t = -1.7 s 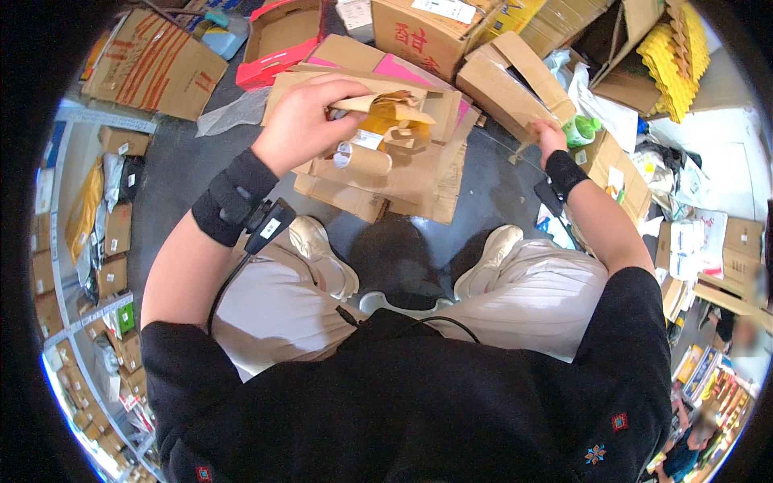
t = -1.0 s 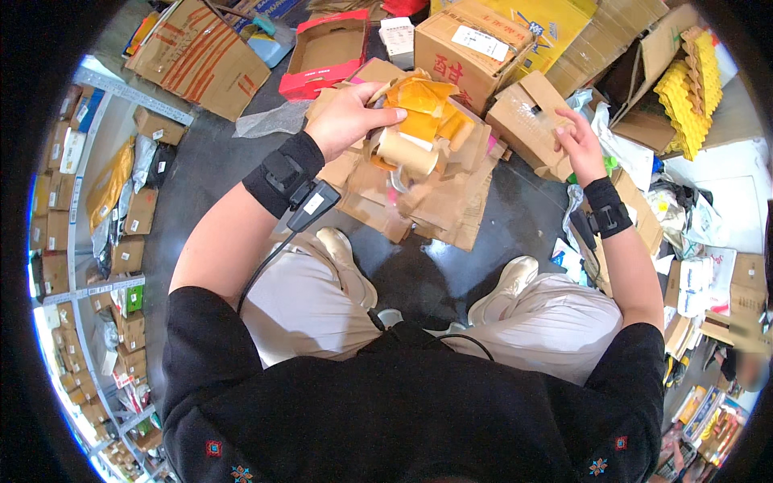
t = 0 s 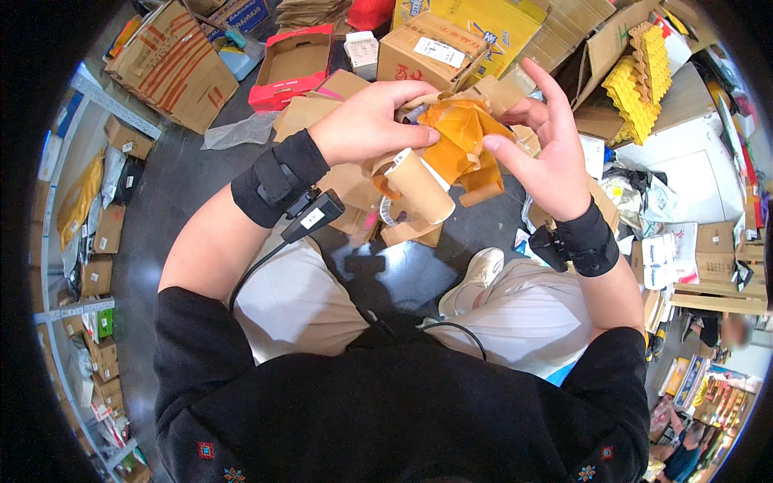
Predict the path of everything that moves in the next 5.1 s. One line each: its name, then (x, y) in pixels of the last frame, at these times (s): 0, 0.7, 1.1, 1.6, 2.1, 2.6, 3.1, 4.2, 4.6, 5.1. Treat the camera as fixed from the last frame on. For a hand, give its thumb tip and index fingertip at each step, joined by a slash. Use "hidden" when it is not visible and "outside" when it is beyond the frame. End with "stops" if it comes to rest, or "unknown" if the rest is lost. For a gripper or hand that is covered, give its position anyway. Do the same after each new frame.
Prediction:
crumpled wad of brown packing tape: (441, 151) (437, 147) (442, 150) (436, 148) (461, 158) (466, 166) (459, 170) (452, 157) (445, 164) (445, 163)
short strip of brown tape: (513, 87) (512, 94) (520, 106) (491, 91) (517, 130) (515, 146) (481, 180) hidden hidden hidden
left hand: (435, 136)/(444, 107) (426, 130)/(434, 107) (429, 135)/(437, 114) (421, 136)/(438, 112) (418, 142)/(456, 132) (424, 146)/(446, 140) (436, 159)/(458, 138) (431, 145)/(446, 126) stops
right hand: (493, 136)/(524, 63) (492, 126)/(514, 72) (497, 122)/(518, 69) (466, 161)/(517, 69) (475, 163)/(517, 91) (475, 180)/(500, 107) (495, 176)/(487, 109) (475, 153)/(478, 138) (473, 150)/(477, 138) (472, 147)/(475, 135)

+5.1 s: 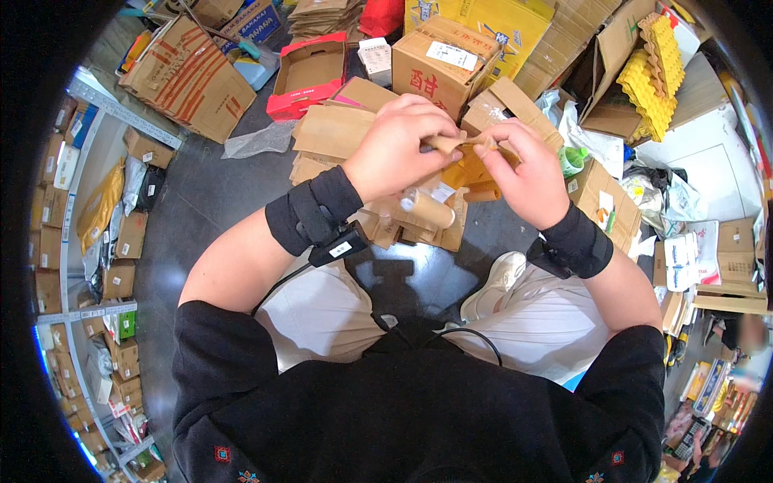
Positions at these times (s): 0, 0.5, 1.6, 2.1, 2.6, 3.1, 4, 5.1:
crumpled wad of brown packing tape: (457, 169) (470, 131) (450, 38) stops
plain brown cardboard box: (504, 106) (504, 106) (504, 106) (504, 106) (563, 113) (566, 112) (608, 58) (366, 81)
left hand: (449, 155)/(454, 133) (434, 129)/(430, 91) (317, 126)/(322, 109) (371, 119)/(372, 115) (373, 132)/(371, 129) (361, 137)/(361, 132) (398, 122)/(399, 106) (363, 81)/(352, 60)
right hand: (485, 151)/(488, 139) (507, 117)/(509, 107) (455, 69)/(464, 52) (545, 130)/(549, 134) (528, 166)/(541, 139) (525, 167)/(534, 139) (549, 161)/(567, 130) (491, 144)/(510, 94)

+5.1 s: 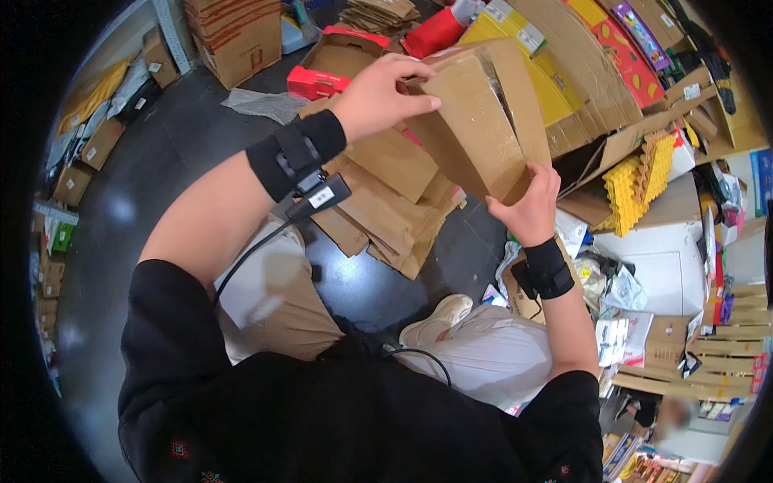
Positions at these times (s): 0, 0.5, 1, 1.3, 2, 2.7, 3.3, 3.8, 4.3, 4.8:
plain brown cardboard box: (481, 118) (455, 132) (443, 159) (446, 182) (446, 192) (443, 190) (442, 195) (434, 195) (433, 178) (447, 168)
long strip of brown tape: hidden hidden hidden hidden hidden (486, 161) (489, 171) (485, 176) (475, 165) (480, 146)
left hand: (434, 103)/(430, 78) (439, 105)/(433, 93) (445, 137)/(449, 121) (454, 168)/(460, 150) (469, 176)/(470, 161) (465, 161)/(459, 148) (468, 175)/(463, 163) (464, 163)/(463, 163) (446, 127)/(441, 124) (454, 142)/(427, 133)
right hand: (497, 200)/(532, 166) (480, 205)/(512, 169) (512, 173)/(530, 148) (503, 172)/(513, 155) (503, 179)/(514, 181) (495, 187)/(503, 183) (486, 183)/(501, 173) (487, 191)/(492, 187) (494, 188)/(492, 181) (515, 163)/(508, 167)

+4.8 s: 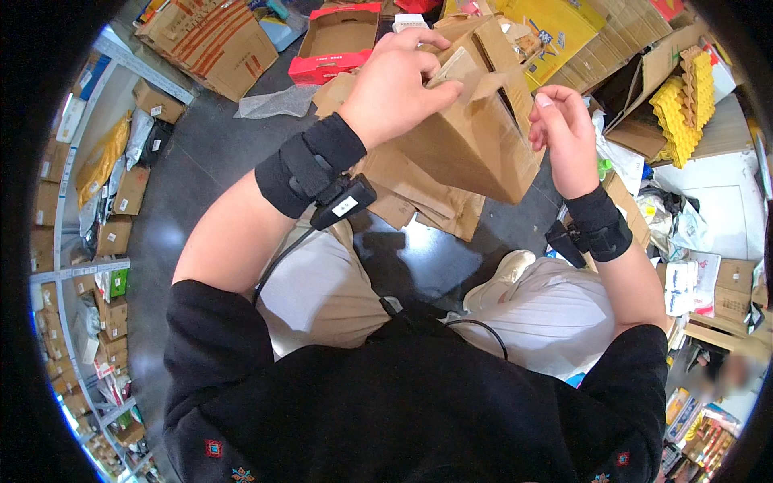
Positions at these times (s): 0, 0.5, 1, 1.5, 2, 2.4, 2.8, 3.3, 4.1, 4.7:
plain brown cardboard box: (469, 118) (484, 131) (465, 132) (450, 119) (409, 86) (368, 67) (364, 70) (323, 55) (359, 59) (371, 71)
long strip of brown tape: (488, 87) (506, 138) (507, 132) (506, 112) (501, 90) (507, 85) (510, 87) (627, 116) (598, 135) (552, 112)
left hand: (455, 89)/(422, 88) (485, 121)/(458, 109) (496, 109)/(471, 94) (446, 68)/(424, 68) (339, 18)/(337, 31) (285, 29)/(288, 39) (275, 35)/(279, 42) (247, 43)/(256, 41) (273, 30)/(286, 28) (291, 27)/(305, 30)
right hand: (536, 97)/(530, 103) (505, 115)/(503, 131) (501, 116)/(497, 127) (517, 113)/(506, 109) (540, 110)/(534, 114) (577, 114)/(581, 122) (592, 119)/(591, 119) (642, 116)/(635, 108) (621, 108)/(628, 97) (600, 108)/(593, 94)

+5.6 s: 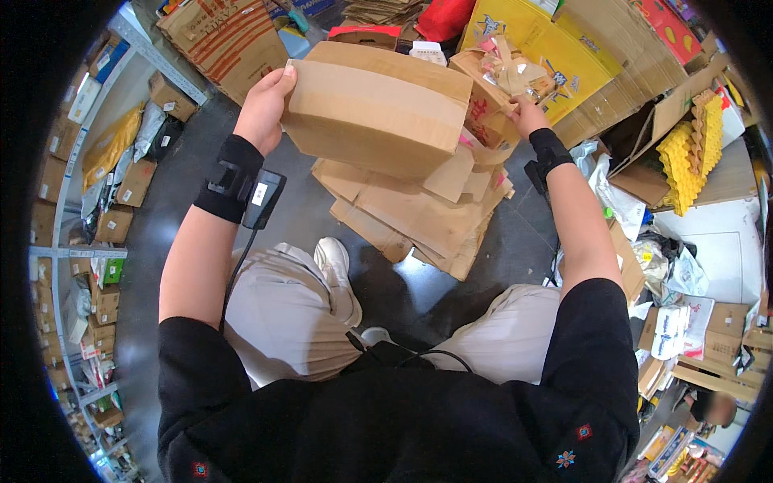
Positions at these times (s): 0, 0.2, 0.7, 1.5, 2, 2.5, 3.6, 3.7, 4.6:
plain brown cardboard box: (377, 111) (375, 108) (378, 111) (377, 113) (374, 112) (375, 112) (431, 155) (436, 167) (385, 109)
long strip of brown tape: (498, 142) (498, 144) (499, 131) (499, 120) (499, 121) (506, 125) (506, 125) (506, 125) hidden
left hand: (290, 67)/(307, 69) (291, 70)/(308, 72) (293, 72)/(308, 76) (293, 72)/(308, 76) (292, 74)/(306, 77) (294, 72)/(307, 76) (381, 89)/(378, 93) (393, 97)/(391, 95) (268, 75)/(288, 71)
right hand: (508, 111)/(510, 102) (505, 106)/(510, 103) (501, 103)/(513, 105) (501, 101)/(547, 114) (502, 103)/(527, 111) (512, 119)/(530, 112) (538, 140)/(544, 136) (520, 148)/(527, 126) (501, 124)/(490, 128)

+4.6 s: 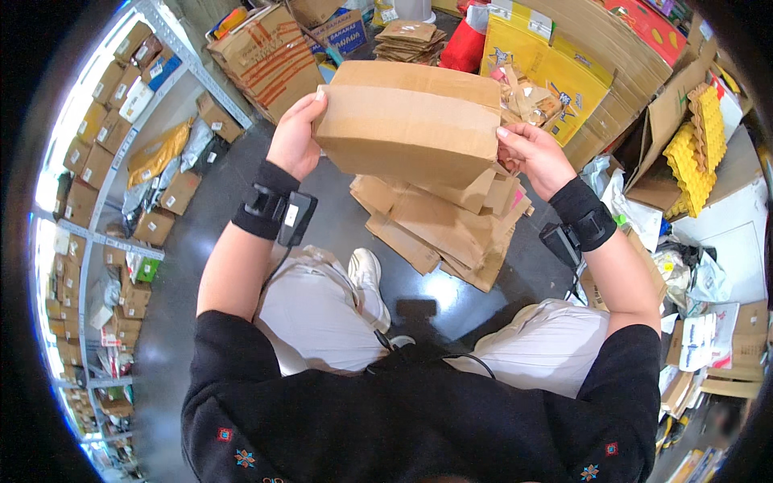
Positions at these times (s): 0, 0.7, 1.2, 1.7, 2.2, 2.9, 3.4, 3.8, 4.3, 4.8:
plain brown cardboard box: (411, 121) (416, 114) (430, 153) (455, 197) (459, 203) (463, 213) (467, 217) stops
left hand: (322, 92)/(337, 91) (327, 110)/(341, 107) (364, 204)/(363, 207) (428, 176)/(431, 129) (455, 174)/(448, 140) (464, 169)/(455, 149) (467, 170)/(460, 151) (475, 171)/(480, 158) (477, 170)/(475, 166) (475, 174)/(471, 172)
right hand: (500, 129)/(495, 135) (495, 134)/(500, 132) (501, 142)/(504, 138) (498, 166)/(497, 158) (505, 166)/(504, 160) (489, 169)/(493, 157) (496, 168)/(501, 163) (497, 167)/(498, 159) (495, 168)/(501, 165) (491, 170)/(500, 168)

